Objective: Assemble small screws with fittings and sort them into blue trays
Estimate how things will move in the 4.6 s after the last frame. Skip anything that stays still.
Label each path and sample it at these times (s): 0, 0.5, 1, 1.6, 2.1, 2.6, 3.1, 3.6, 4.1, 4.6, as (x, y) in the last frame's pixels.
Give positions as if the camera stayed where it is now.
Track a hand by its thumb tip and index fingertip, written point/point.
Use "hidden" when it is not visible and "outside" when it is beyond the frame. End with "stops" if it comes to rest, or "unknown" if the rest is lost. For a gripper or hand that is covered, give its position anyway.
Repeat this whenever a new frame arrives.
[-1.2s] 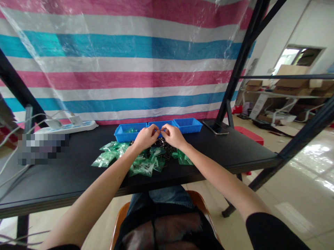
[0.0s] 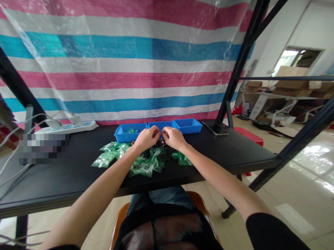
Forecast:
small metal screw with fitting: (161, 133) (161, 134) (162, 134) (160, 132) (181, 123) (180, 124) (175, 124) stops
right hand: (163, 133)/(162, 135) (164, 135)/(163, 136) (163, 135)/(162, 136) (161, 134)/(160, 134) (181, 123)/(179, 125) (181, 125)/(180, 126) (177, 124)/(175, 126) stops

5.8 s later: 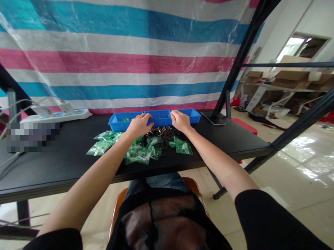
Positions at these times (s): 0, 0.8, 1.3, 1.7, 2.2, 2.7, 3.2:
small metal screw with fitting: (171, 112) (172, 113) (184, 109) (185, 110) (185, 112) stops
left hand: (152, 123)/(151, 118) (152, 125)/(151, 119) (158, 125)/(159, 122) (157, 130)/(162, 132) (159, 134)/(161, 134) (156, 133)/(158, 132) (154, 133)/(159, 133)
right hand: (172, 115)/(170, 116) (173, 113)/(172, 114) (186, 109)/(184, 111) (187, 109)/(185, 112) (187, 111)/(185, 112) (186, 112)/(184, 113) (184, 111)/(182, 112)

